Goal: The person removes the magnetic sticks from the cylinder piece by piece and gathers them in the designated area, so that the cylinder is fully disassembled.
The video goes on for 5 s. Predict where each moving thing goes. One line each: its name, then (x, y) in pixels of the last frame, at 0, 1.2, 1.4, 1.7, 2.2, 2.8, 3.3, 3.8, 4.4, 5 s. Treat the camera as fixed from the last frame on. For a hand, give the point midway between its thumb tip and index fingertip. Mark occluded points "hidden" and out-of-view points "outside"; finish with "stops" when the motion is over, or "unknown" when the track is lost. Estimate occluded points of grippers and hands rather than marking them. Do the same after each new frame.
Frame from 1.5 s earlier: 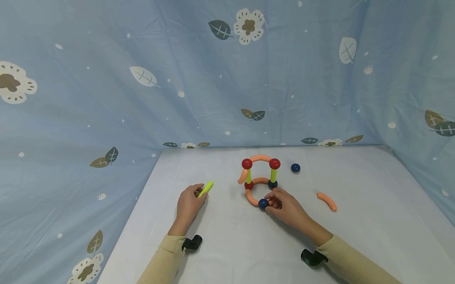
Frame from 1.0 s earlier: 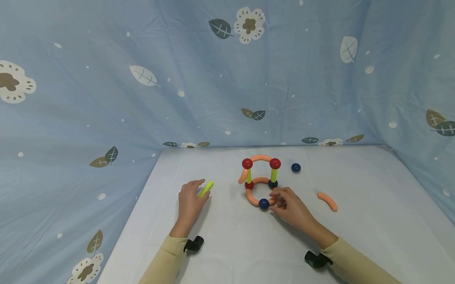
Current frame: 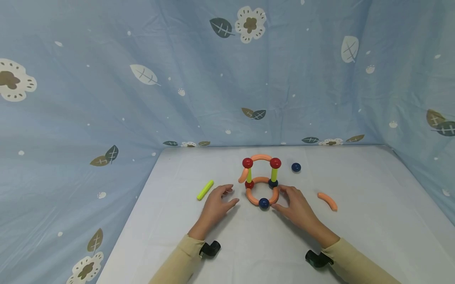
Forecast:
curved orange magnetic stick: (243, 175) (244, 178) (244, 181) (244, 181) (244, 181) (245, 182) (246, 185) (250, 190) (256, 193) (265, 197)
curved orange magnetic stick: (262, 157) (260, 158) (258, 158) (258, 159) (258, 158) (258, 159) (256, 160) (252, 162) (247, 166) (245, 173)
red magnetic ball: (247, 163) (247, 165) (246, 167) (246, 168) (246, 168) (246, 169) (246, 171) (245, 176) (248, 181) (254, 186)
straight lime-green magnetic stick: (250, 175) (249, 178) (249, 180) (249, 181) (249, 181) (249, 182) (248, 184) (246, 187) (250, 192) (255, 198)
left hand: (234, 194) (248, 202) (249, 204) (247, 203) (241, 193) (244, 190) (244, 193) (244, 197) (247, 202) (252, 206)
right hand: (275, 198) (273, 198) (274, 198) (274, 197) (274, 205) (272, 207) (272, 206) (276, 202) (277, 196) (276, 189)

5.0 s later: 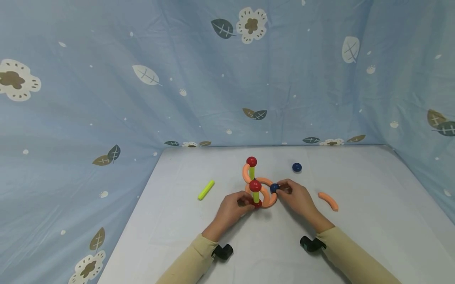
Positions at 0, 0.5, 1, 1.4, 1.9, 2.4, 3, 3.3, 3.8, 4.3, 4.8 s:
curved orange magnetic stick: (266, 196) (271, 196) (273, 195) (273, 195) (273, 194) (273, 194) (273, 194) (272, 192) (273, 192) (274, 193) (297, 193)
left hand: (252, 206) (256, 208) (258, 208) (257, 208) (247, 201) (242, 193) (254, 189) (262, 190) stops
right hand: (277, 189) (276, 188) (275, 186) (276, 186) (280, 189) (277, 191) (269, 193) (266, 193) (267, 192) (270, 193) (293, 193)

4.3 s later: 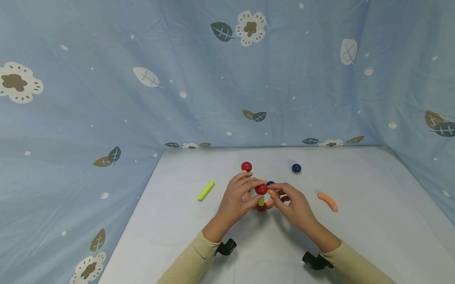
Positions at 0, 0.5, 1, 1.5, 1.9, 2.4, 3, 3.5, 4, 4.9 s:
curved orange magnetic stick: (274, 194) (296, 194) (316, 192) (331, 191) (341, 194) (344, 195) stops
right hand: (269, 194) (292, 194) (314, 193) (329, 191) (337, 193) (342, 195) (342, 195) (342, 193) (333, 191) (304, 197)

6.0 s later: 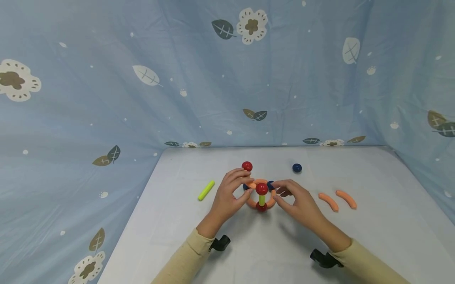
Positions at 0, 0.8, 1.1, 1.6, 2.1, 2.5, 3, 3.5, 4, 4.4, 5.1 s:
curved orange magnetic stick: (250, 185) (251, 185) (251, 185) (250, 185) (244, 184) (246, 179) (246, 175) (242, 173) stops
left hand: (252, 187) (253, 188) (254, 188) (254, 188) (252, 186) (248, 179) (247, 171) (246, 168) stops
right hand: (272, 193) (258, 192) stops

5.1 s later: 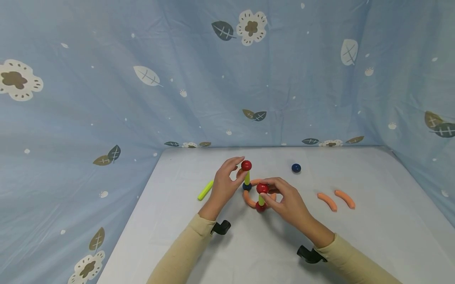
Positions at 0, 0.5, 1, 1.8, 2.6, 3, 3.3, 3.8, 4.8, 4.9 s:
red magnetic ball: (262, 189) (262, 188) (262, 188) (261, 188) (263, 187) (268, 186) (273, 182) (283, 173) (284, 168) (284, 168)
left hand: (245, 166) (241, 174) (248, 191) (260, 199) stops
right hand: (259, 191) (260, 191) (260, 190) (259, 189) (261, 189) (265, 187) (272, 183) (282, 174) (283, 168) (283, 168)

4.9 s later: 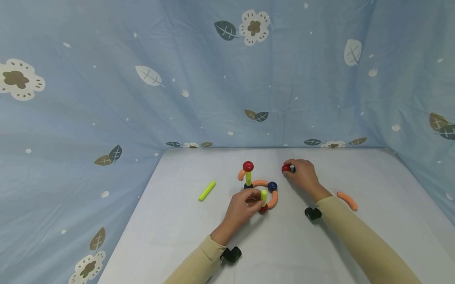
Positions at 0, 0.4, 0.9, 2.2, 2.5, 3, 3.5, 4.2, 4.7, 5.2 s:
right hand: (285, 169) (285, 169) (286, 169) (278, 195) (275, 199) (268, 203) (263, 203) (263, 204) (264, 204) (267, 202)

